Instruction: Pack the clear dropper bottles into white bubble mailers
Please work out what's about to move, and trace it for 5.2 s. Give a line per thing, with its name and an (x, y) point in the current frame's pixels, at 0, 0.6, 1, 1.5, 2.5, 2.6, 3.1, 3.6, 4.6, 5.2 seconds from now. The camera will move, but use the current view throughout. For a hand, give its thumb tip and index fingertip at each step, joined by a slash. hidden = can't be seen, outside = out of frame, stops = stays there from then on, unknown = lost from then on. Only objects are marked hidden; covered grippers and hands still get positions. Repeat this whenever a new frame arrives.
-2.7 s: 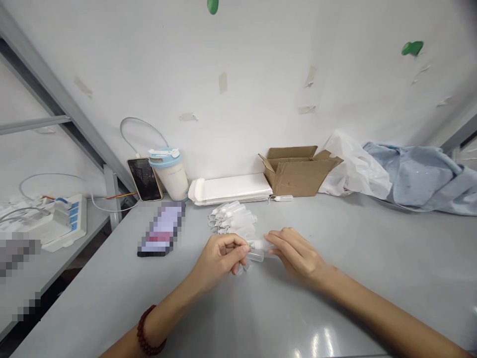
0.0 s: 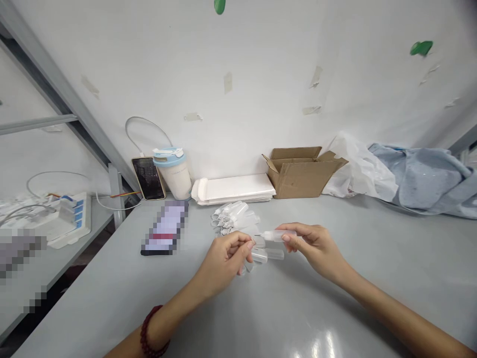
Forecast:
white bubble mailer: (233, 186) (233, 186) (233, 186) (233, 186) (233, 186) (233, 186) (233, 186) (233, 186) (243, 207) (291, 247)
clear dropper bottle: (277, 236) (274, 240) (273, 245) (272, 251) (273, 249) (267, 242) (254, 244) hidden hidden hidden
left hand: (254, 244)/(255, 252) (252, 240)/(254, 252) (252, 246)/(253, 257) (254, 251)/(253, 264) (256, 248)/(254, 260) (250, 241)/(248, 253) (232, 221)/(233, 217) (231, 223)/(231, 217) (192, 198)/(212, 203) (260, 251)/(260, 259)
right hand: (282, 234)/(275, 237) (280, 235)/(275, 244) (277, 234)/(286, 256) (275, 239)/(281, 261) (277, 236)/(278, 260) (277, 236)/(273, 253) (280, 225)/(275, 232) (272, 202)/(269, 204) (286, 212)/(279, 218) (282, 267)/(262, 227)

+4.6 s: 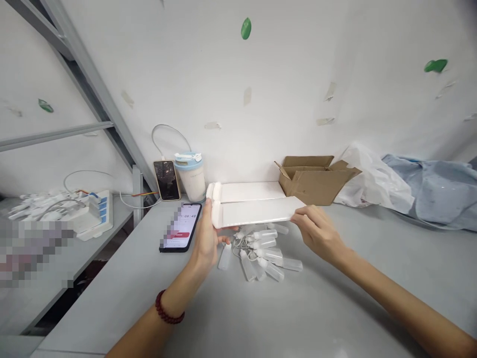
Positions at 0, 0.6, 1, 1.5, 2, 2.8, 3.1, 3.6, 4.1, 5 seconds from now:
white bubble mailer: (258, 211) (307, 252) (308, 247) (308, 240) (316, 240) (315, 244) stops
clear dropper bottle: hidden hidden hidden hidden (247, 228) (262, 236) (267, 232) hidden hidden hidden
left hand: (211, 200)/(227, 206) (275, 254)/(275, 262) (269, 242)/(269, 264) (251, 226)/(252, 239) (242, 222)/(242, 221) (256, 236)/(258, 237) (256, 236)/(258, 230) (234, 223)/(236, 222) (231, 221)/(232, 226) (230, 214)/(230, 220)
right hand: (299, 218)/(292, 223) (295, 273)/(276, 232) (294, 263)/(284, 231) (299, 243)/(285, 232) (299, 243)/(286, 222) (300, 252)/(283, 228) (300, 250)/(283, 228) stops

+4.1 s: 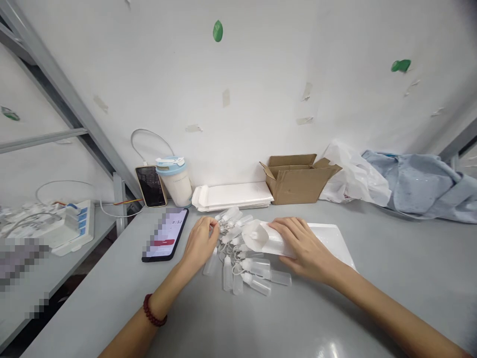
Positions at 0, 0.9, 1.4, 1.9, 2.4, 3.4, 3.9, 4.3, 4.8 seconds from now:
white bubble mailer: (300, 243) (301, 242) (298, 249) (302, 236) (302, 239) (296, 252) (294, 255) (290, 240) (284, 237)
clear dropper bottle: (233, 230) (234, 226) (256, 248) hidden hidden hidden hidden hidden hidden
left hand: (217, 224)/(219, 229) (214, 218)/(214, 224) (249, 249)/(250, 253) (242, 257)/(242, 257) (241, 266)/(239, 271) (252, 251)/(251, 252) (254, 258)/(252, 264) (239, 236)/(238, 239) unknown
right hand: (284, 250)/(268, 229) (284, 247)/(270, 226) (282, 259)/(263, 235) (288, 240)/(275, 218) (285, 244)/(272, 218) (276, 262)/(258, 240) (275, 273)/(257, 243) (284, 246)/(272, 223) (291, 244)/(286, 218)

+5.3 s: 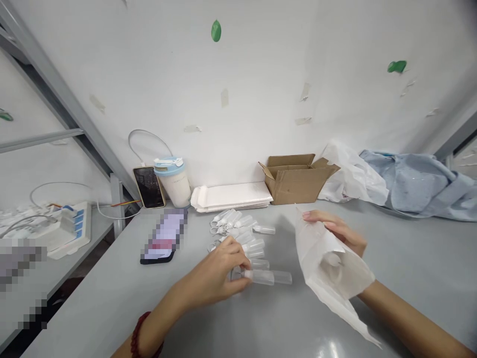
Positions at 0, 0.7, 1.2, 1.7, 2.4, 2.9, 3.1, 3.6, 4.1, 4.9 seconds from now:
white bubble mailer: (328, 264) (323, 269) (282, 264) (274, 265) (281, 251) (290, 242) (300, 215) (311, 214) stops
white bubble mailer: (232, 195) (232, 195) (232, 195) (232, 195) (232, 195) (232, 195) (232, 195) (232, 195) (233, 195) (259, 219)
clear dropper bottle: (259, 276) (279, 290) stops
left hand: (247, 280)/(250, 279) (238, 241)/(238, 237) (248, 255)/(252, 229) (248, 258)/(258, 252) (251, 269)/(268, 262) (258, 254)/(265, 260) (273, 221)/(264, 240) (280, 222)/(277, 232) (239, 199)/(241, 201) (268, 237)/(268, 241)
right hand: (317, 247)/(323, 226) (319, 267)/(320, 230) (298, 277)/(279, 245) (281, 274)/(263, 265) (274, 272)/(264, 257) (273, 264)/(276, 242) (281, 237)/(290, 208) (305, 220)/(292, 222) (288, 227)/(288, 225) (285, 232)/(276, 228)

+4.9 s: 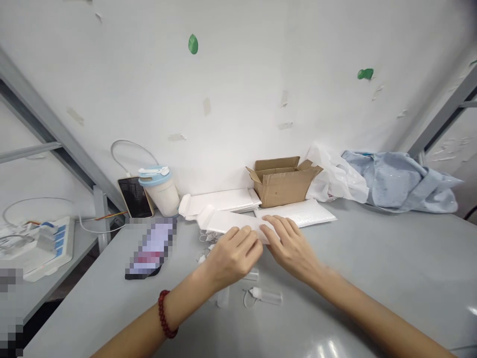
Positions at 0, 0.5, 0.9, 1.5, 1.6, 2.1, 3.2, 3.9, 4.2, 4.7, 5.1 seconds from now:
white bubble mailer: (242, 225) (257, 227) (275, 249) (284, 242) (285, 242) (286, 244) (291, 250) (286, 251) (286, 251) (287, 246) (285, 246)
clear dropper bottle: (268, 295) (268, 295) (268, 295) (268, 295) (268, 295) (268, 295) (268, 295) (268, 295) (268, 295) (269, 301) (237, 251)
clear dropper bottle: hidden hidden hidden (227, 249) (228, 252) (219, 239) (237, 251) (240, 254) hidden hidden hidden
left hand: (254, 242)/(255, 246) (215, 223)/(215, 215) (241, 248)/(243, 235) (232, 253)/(231, 240) (234, 256)/(234, 241) (220, 244)/(211, 230) (234, 255)/(242, 257) (241, 264)/(246, 249) (249, 279)/(257, 259) (255, 301)/(270, 302) (233, 260)/(240, 249)
right hand: (272, 235)/(263, 232) (279, 232)/(272, 237) (264, 268)/(255, 241) (270, 246)/(263, 232) (270, 243)/(264, 230) (269, 247)/(260, 230) (268, 263)/(256, 234) (273, 259)/(252, 240) (272, 261)/(250, 243) (274, 250)/(257, 231) (274, 250)/(256, 232)

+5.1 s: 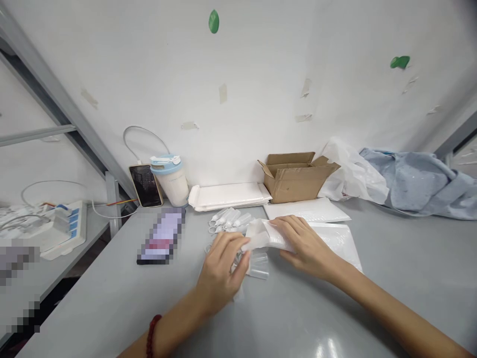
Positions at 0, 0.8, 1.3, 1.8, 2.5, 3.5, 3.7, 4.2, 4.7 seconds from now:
white bubble mailer: (303, 243) (306, 247) (307, 240) (305, 244) (305, 244) (303, 252) stops
clear dropper bottle: (250, 245) (260, 238) hidden hidden hidden hidden hidden hidden hidden
clear dropper bottle: hidden hidden (233, 285) (235, 234) (243, 240) (253, 256) (254, 258) hidden hidden
left hand: (246, 253)/(253, 243) (252, 243)/(261, 246) (236, 286)/(238, 283) (230, 236)/(226, 247) (231, 236)/(229, 245) (247, 261)/(258, 259) (248, 264)/(255, 260) (265, 292)/(260, 275) (259, 282)/(263, 267)
right hand: (286, 246)/(268, 227) (286, 250)/(267, 231) (288, 243)/(273, 224) (286, 246)/(269, 227) (286, 247)/(268, 229) (279, 263)/(256, 247) (277, 262)/(257, 245) (279, 268)/(255, 251) (281, 266)/(259, 247)

